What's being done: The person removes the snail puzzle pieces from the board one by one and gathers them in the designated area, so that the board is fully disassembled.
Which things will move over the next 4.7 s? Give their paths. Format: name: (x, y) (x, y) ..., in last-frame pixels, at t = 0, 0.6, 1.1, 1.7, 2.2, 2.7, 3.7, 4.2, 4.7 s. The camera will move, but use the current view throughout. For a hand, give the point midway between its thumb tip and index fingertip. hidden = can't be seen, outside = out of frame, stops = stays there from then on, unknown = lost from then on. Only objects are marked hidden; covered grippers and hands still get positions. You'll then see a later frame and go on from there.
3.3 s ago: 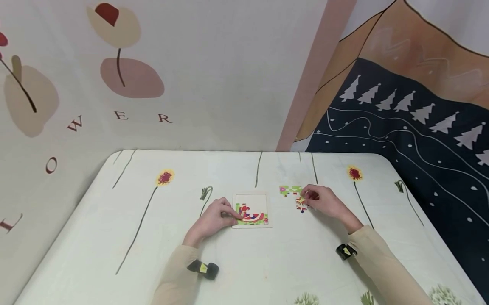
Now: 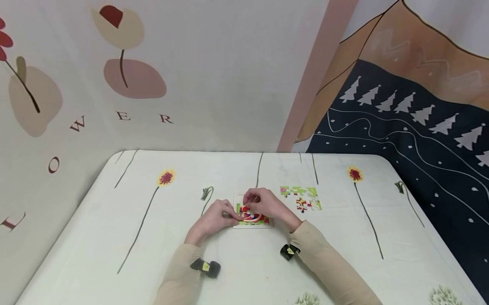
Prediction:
green-edged puzzle piece with red patch: (242, 208) (245, 207) (254, 206) (266, 203) (277, 202) (285, 202) stops
right hand: (239, 205) (241, 203) (250, 202) (262, 199) (273, 197) (282, 198) (285, 200) (285, 199) (280, 202)

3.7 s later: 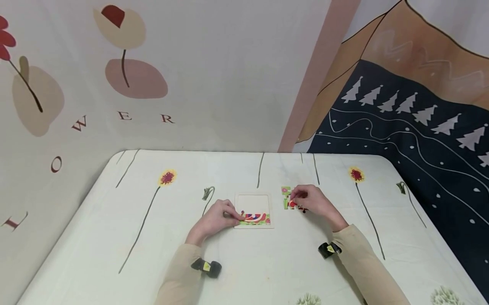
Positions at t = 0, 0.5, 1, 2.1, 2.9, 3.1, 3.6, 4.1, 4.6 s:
right hand: (286, 200) (286, 200) (282, 203) (265, 210) (260, 213) stops

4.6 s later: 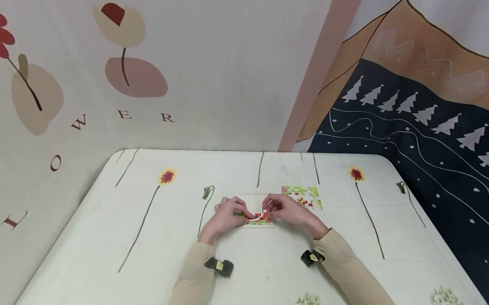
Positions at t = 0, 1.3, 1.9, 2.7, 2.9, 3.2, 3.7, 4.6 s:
corner puzzle piece with pink flower: (265, 217) (285, 214) (300, 213) (316, 217) (319, 218) stops
right hand: (260, 213) (281, 208) (295, 208) (310, 211) (314, 212) (316, 213) (315, 212) (311, 210)

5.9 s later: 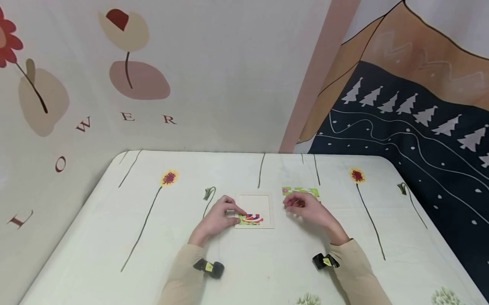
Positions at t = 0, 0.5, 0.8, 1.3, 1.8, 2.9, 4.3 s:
puzzle piece with striped snail shell: (254, 219) (254, 219) (254, 219) (254, 219) (253, 219) (258, 217) (280, 214)
right hand: (280, 207) (266, 211) (260, 213) (253, 215) (251, 217) (256, 213) (279, 209)

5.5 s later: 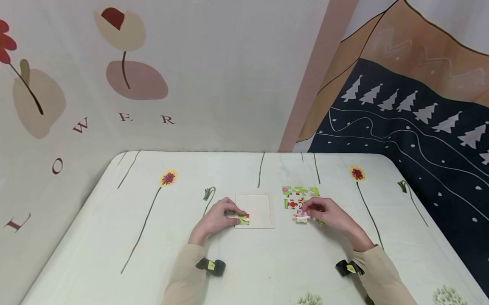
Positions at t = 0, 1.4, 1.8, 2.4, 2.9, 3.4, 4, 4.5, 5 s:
right hand: (299, 213) (304, 213) (304, 211) (297, 210) (282, 209) (267, 211) (252, 213) (243, 212) (240, 215)

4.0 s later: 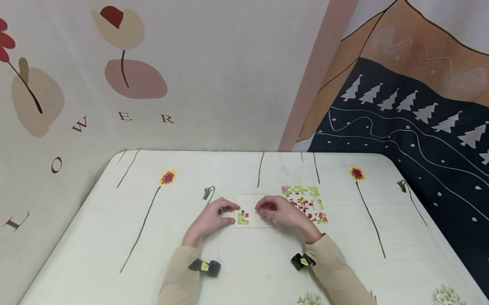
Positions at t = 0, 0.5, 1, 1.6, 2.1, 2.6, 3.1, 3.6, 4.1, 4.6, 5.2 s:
mostly green corner puzzle piece: (243, 219) (243, 219) (243, 219) (243, 217) (243, 218) (243, 218) (249, 218) (256, 217) (266, 216) (275, 214) hidden
right hand: (252, 212) (242, 212) (239, 214) (240, 214) (238, 213) (239, 213) (246, 211) (253, 210) (262, 207) (272, 207) unknown

